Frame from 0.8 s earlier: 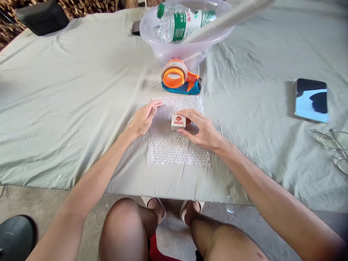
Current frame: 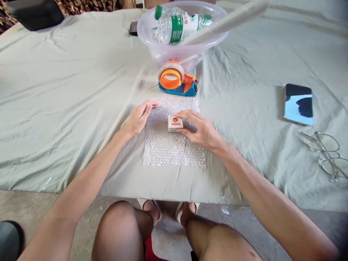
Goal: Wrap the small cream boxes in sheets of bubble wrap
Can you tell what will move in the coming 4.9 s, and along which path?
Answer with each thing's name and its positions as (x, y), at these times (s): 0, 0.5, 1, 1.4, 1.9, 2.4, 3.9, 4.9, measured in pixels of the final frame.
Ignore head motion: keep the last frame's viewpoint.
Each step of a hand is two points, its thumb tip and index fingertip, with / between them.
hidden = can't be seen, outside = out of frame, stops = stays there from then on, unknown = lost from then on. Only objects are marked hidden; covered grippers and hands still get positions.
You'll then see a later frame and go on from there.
sheet of bubble wrap: (174, 134) (174, 134) (179, 132) (179, 129) (181, 133) (176, 131) (175, 129) (177, 135)
left hand: (153, 102)/(159, 107) (155, 115)/(161, 112) (159, 118)/(154, 104) (157, 113)/(145, 124) (165, 114)/(152, 127) (168, 118)/(172, 123) (173, 122)/(161, 103) (174, 122)/(179, 109)
right hand: (175, 129)/(171, 118) (173, 130)/(171, 118) (190, 117)/(199, 107) (188, 122)/(194, 104) (191, 113)/(198, 101) (178, 124)/(173, 126) (181, 116)/(174, 118) (180, 120)/(176, 117)

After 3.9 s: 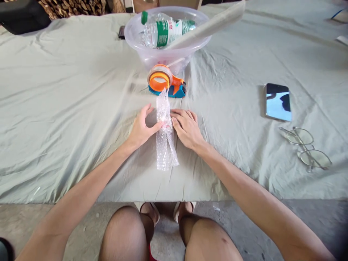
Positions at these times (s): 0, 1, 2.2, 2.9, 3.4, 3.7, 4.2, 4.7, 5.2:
sheet of bubble wrap: (165, 130) (167, 136) (165, 138) (169, 132) (167, 122) (165, 122) (162, 127) (166, 127) (167, 131)
left hand: (164, 124)/(152, 105) (164, 124)/(168, 111) (159, 135)/(165, 129) (165, 132)/(161, 133) (169, 127)/(156, 129) (166, 121)/(159, 109) (161, 117)/(163, 117) (164, 127)/(164, 120) (166, 136)/(163, 128)
right hand: (171, 118)/(165, 120) (170, 121)/(166, 118) (171, 137)/(166, 127) (167, 132)/(172, 133) (167, 128)/(177, 132) (167, 124)/(168, 122) (166, 125)/(163, 121) (162, 130)/(163, 122) (165, 137)/(163, 127)

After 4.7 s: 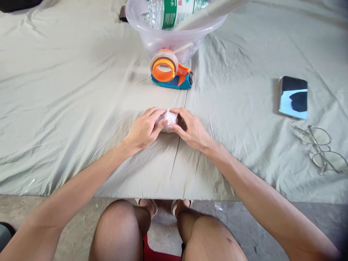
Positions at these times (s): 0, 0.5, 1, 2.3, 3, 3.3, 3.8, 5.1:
sheet of bubble wrap: (169, 121) (169, 125) (169, 123) (169, 124) (172, 131) (173, 131) (173, 130) (168, 130)
strip of clear tape: (218, 204) (218, 204) (218, 204) hidden hidden (221, 204) (183, 136) (173, 134)
left hand: (167, 121)/(167, 114) (169, 131)/(166, 122) (168, 128)/(163, 126) (170, 128)/(160, 129) (172, 135)/(165, 134) (171, 135)/(165, 134) (172, 135)/(169, 130) (174, 135)/(168, 126)
right hand: (165, 125)/(165, 115) (167, 132)/(165, 121) (170, 128)/(169, 120) (246, 90)/(227, 99) (219, 187)/(211, 190) (230, 192)/(227, 204) (183, 132)/(182, 129) (171, 125)/(171, 123)

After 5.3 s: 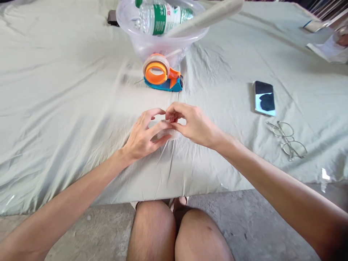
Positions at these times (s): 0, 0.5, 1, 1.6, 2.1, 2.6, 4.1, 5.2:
sheet of bubble wrap: (167, 130) (170, 130) (173, 129) (173, 129) (173, 129) (173, 130) (170, 123) (162, 112)
left hand: (170, 132)/(170, 128) (167, 132)/(168, 137) (168, 132)/(169, 139) (170, 130)/(166, 138) (168, 131)/(168, 137) (167, 132)/(168, 138) (158, 126)/(173, 113) (147, 120)/(165, 108)
right hand: (169, 124)/(169, 122) (166, 118)/(167, 119) (162, 117)/(164, 121) (163, 111)/(169, 122) (170, 112)/(167, 121) (169, 114)/(170, 125) (178, 115)/(168, 112) (177, 112)/(175, 118)

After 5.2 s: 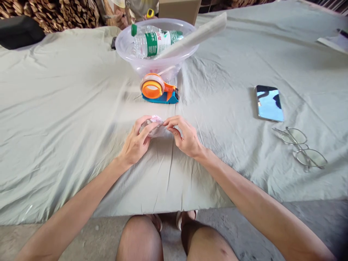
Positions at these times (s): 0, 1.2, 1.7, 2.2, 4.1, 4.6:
strip of clear tape: hidden (162, 133) (167, 126) (166, 126) (213, 201) (213, 201)
left hand: (145, 134)/(159, 123) (153, 129)/(154, 120) (150, 126)/(149, 117) (148, 125)/(149, 116) unknown
right hand: (170, 127)/(168, 132) (166, 129)/(160, 135) (178, 123)/(175, 125) (168, 119)/(178, 114) (170, 121)/(160, 115) (163, 134)/(154, 130)

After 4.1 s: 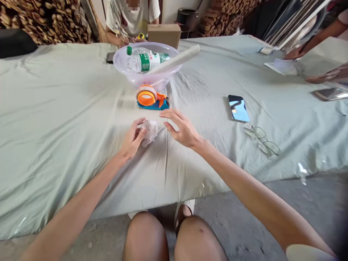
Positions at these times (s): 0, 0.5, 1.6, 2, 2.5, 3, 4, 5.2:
small white and red cream box: hidden hidden (153, 126) (152, 126) (154, 127) (161, 125) (194, 113) (190, 114)
sheet of bubble wrap: hidden (159, 132) (159, 129) (157, 131) (158, 129) (163, 133) (162, 139) (162, 139)
right hand: (165, 124)/(156, 119) (159, 136)/(151, 133) (163, 132)/(158, 127) (168, 136)/(161, 139) (158, 133)/(158, 119) (165, 132)/(162, 120) (194, 108)/(188, 107) (184, 118)/(186, 102)

